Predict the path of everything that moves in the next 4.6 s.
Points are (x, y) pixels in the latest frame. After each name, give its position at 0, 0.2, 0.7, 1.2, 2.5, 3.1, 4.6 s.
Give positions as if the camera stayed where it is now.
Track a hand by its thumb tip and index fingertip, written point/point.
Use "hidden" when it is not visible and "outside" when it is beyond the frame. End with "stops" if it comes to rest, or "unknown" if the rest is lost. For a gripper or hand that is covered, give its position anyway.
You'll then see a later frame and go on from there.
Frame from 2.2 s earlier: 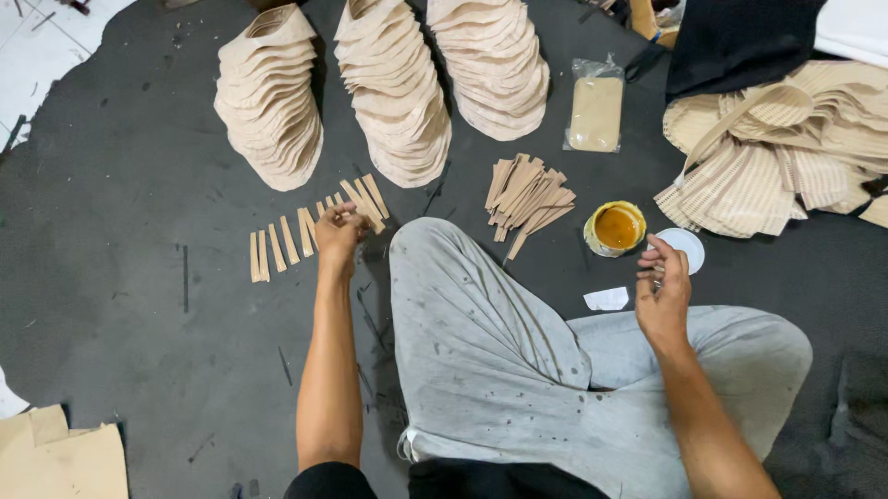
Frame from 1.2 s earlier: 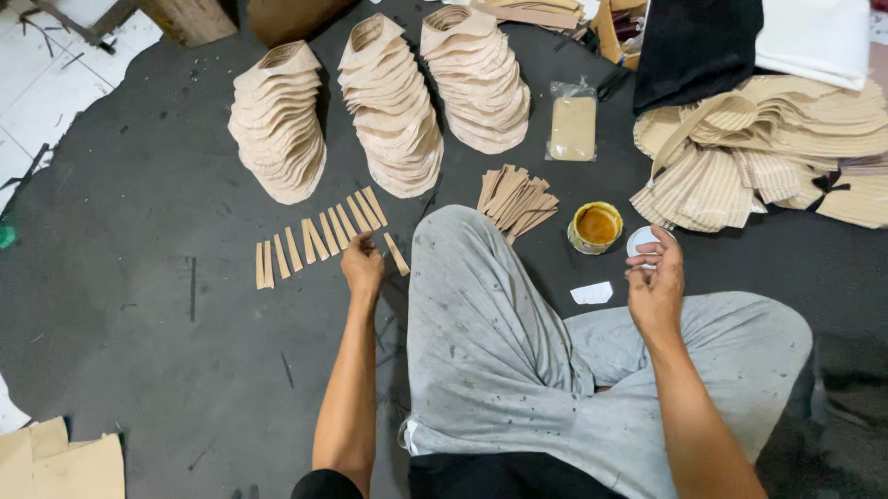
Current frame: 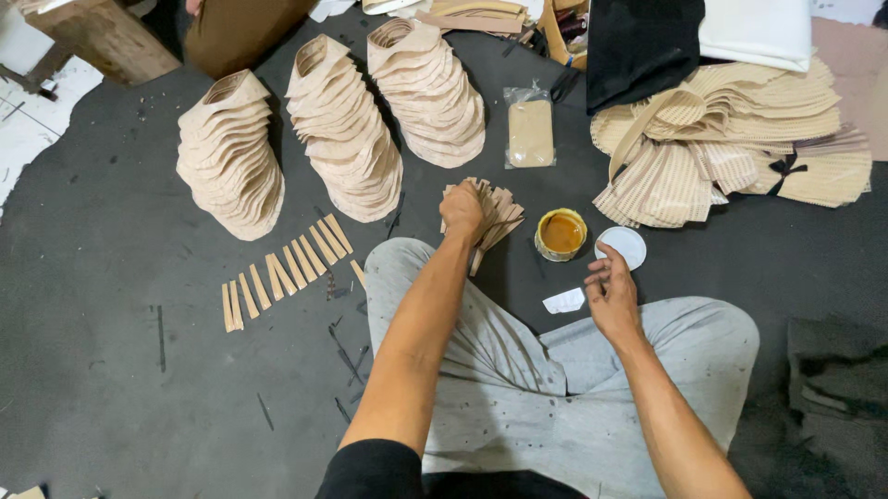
tan tapered strip: hidden hidden (478, 187) (522, 188) (533, 254) (526, 245) (548, 278)
left hand: (475, 180)/(471, 181) (478, 190)/(471, 184) (471, 188)/(469, 189) (510, 206)/(516, 204) (525, 269)/(530, 234) (521, 256)/(525, 226) (541, 285)/(547, 266)
right hand: (594, 285)/(599, 244) (592, 287)/(595, 245) (592, 286)/(596, 247) (595, 278)/(599, 239) (566, 256)/(544, 216) (573, 280)/(539, 255) (557, 264)/(574, 219)

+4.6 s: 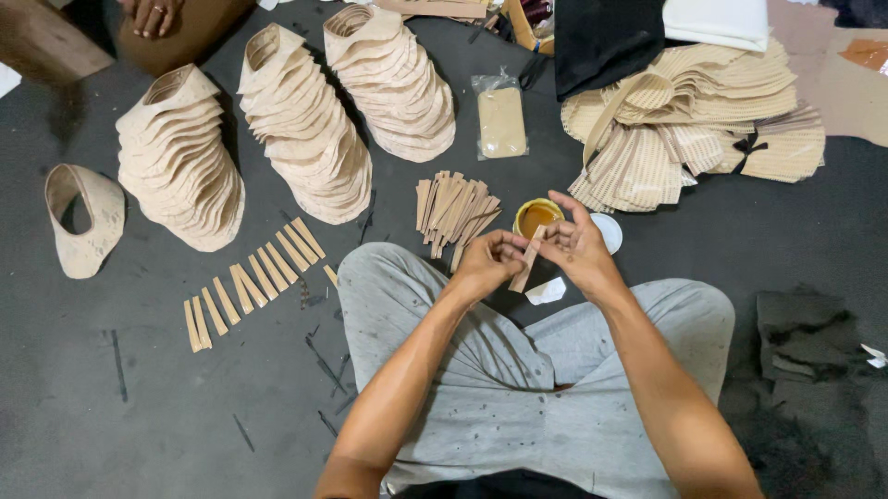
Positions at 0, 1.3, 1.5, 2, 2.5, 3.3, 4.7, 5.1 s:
tan tapered strip: (529, 259) (525, 243) (526, 243) (509, 229) (525, 238) (493, 208) (330, 286) (330, 286)
left hand: (522, 266)/(527, 246) (520, 255)/(520, 221) (520, 255)/(523, 219) (504, 235)/(503, 205) (516, 246)/(522, 213) (488, 217)/(481, 186) (309, 283)/(298, 271) (434, 183)/(433, 168)
right hand: (537, 245)/(551, 197) (557, 243)/(533, 209) (558, 246)/(528, 211) (565, 272)/(531, 254) (568, 245)/(526, 221) (577, 272)/(537, 257) (586, 252)/(576, 217) (586, 255)/(575, 217)

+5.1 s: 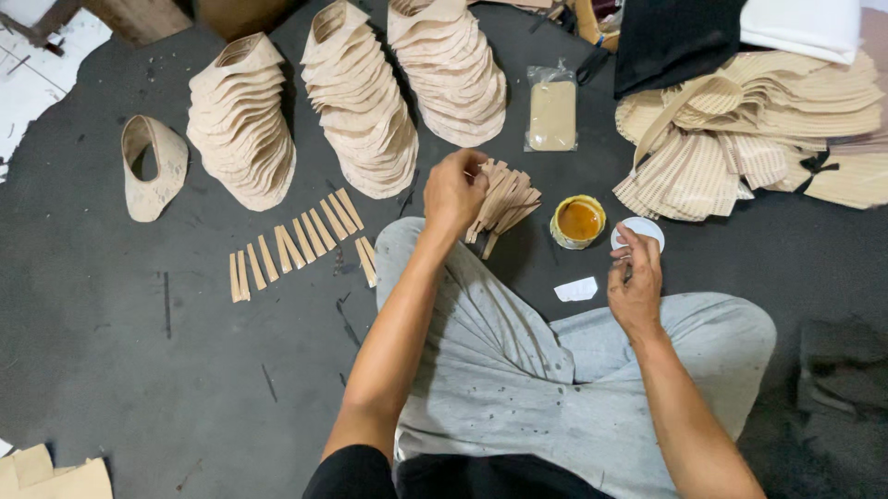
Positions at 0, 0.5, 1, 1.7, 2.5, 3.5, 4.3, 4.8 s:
tan tapered strip: hidden hidden (545, 224) (558, 223) (563, 225) (586, 226) (557, 228) (568, 236)
left hand: (481, 174)/(482, 159) (491, 189)/(483, 174) (541, 229)/(547, 221) (552, 232)/(555, 202) (555, 232)/(562, 200) (554, 229)/(552, 208) (554, 240)/(556, 224) (567, 249)/(569, 218)
right hand: (625, 264)/(619, 224) (620, 266)/(617, 225) (608, 262)/(595, 225) (613, 252)/(597, 248) (603, 247)/(573, 216) (586, 231)/(619, 194) (600, 243)/(582, 231) (605, 231)/(579, 199)

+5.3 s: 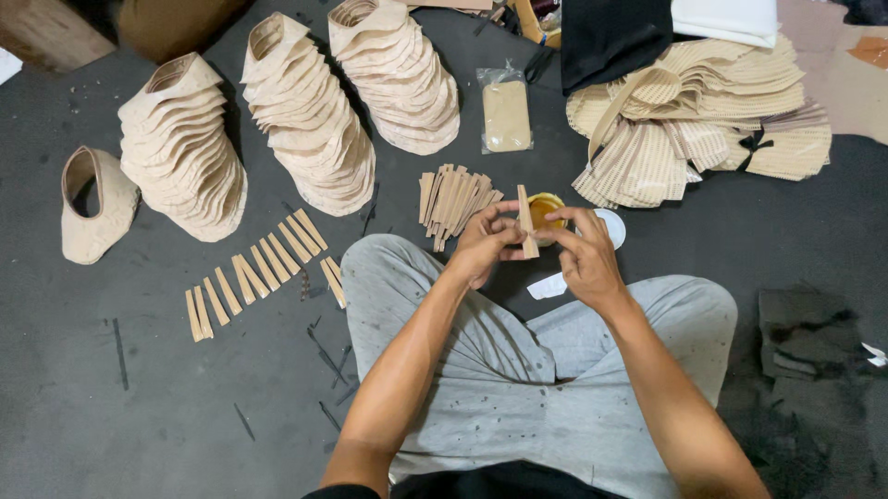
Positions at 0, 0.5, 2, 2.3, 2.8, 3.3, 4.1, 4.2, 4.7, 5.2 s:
tan tapered strip: (526, 222) (526, 222) (321, 295) stops
tan tapered strip: hidden hidden hidden hidden hidden hidden (517, 210) (532, 234) (527, 227) (522, 221)
left hand: (520, 232)/(522, 206) (519, 233)/(521, 205) (317, 290)/(312, 285) (292, 286)/(291, 275) (473, 167)/(471, 165) (465, 198)/(457, 183) (515, 226)/(515, 218) (527, 245)/(528, 237) (519, 231)/(522, 215) (517, 225)/(517, 203)
right hand: (570, 252)/(539, 233) (570, 260)/(538, 242) (585, 246)/(583, 204) (584, 246)/(584, 203) (578, 246)/(578, 205) (574, 245)/(575, 204) (569, 232)/(572, 203) (562, 224)/(571, 193) (570, 224)/(553, 197) (570, 236)/(552, 211)

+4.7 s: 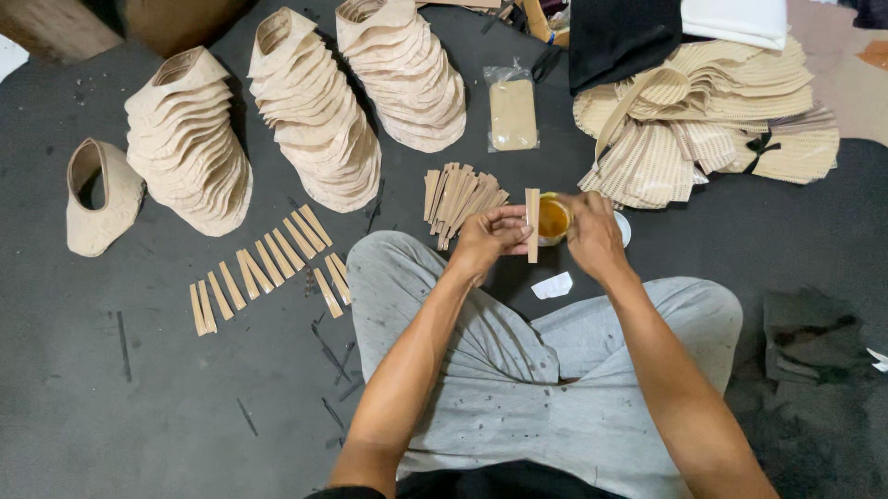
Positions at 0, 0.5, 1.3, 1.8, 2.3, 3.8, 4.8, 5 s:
tan tapered strip: (533, 226) (528, 220) (537, 229) (527, 214) (526, 212) (535, 223) (507, 208) (426, 175)
left hand: (525, 230)/(528, 214) (523, 224)/(523, 201) (532, 232)/(533, 200) (519, 219)/(518, 191) (520, 217)/(518, 187) (519, 229)/(526, 196) (503, 209)/(497, 186) (417, 178)/(406, 157)
right hand: (576, 224)/(559, 196) (576, 236)/(558, 211) (565, 226)/(542, 198) (576, 256)/(544, 237) (571, 231)/(556, 205) (571, 240)/(535, 221) (572, 265)/(538, 252) (584, 259)/(556, 229)

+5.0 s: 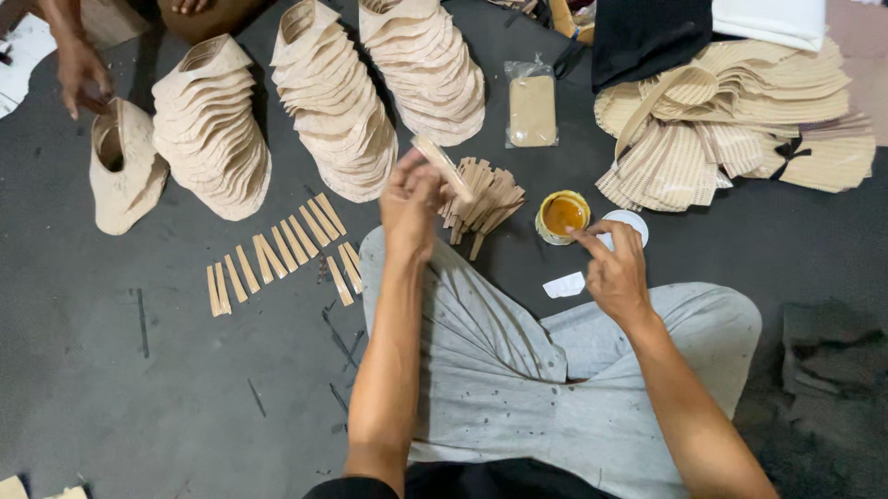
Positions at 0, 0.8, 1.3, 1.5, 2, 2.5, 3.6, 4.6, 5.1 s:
tan tapered strip: (443, 168) (325, 287) stops
left hand: (434, 171)/(424, 149) (318, 280)/(316, 274) (310, 282)/(309, 276) (301, 278)/(285, 262) (489, 162)/(486, 158) (477, 185)/(468, 174) (497, 185)/(473, 169) (492, 175)/(479, 165) (561, 240)/(552, 197)
right hand: (600, 260)/(572, 227) (609, 256)/(592, 215) (610, 253)/(595, 214) (610, 256)/(595, 215) (604, 254)/(594, 214) (602, 254)/(594, 214) (602, 255)/(595, 215) (600, 258)/(593, 219) (587, 213)/(613, 170)

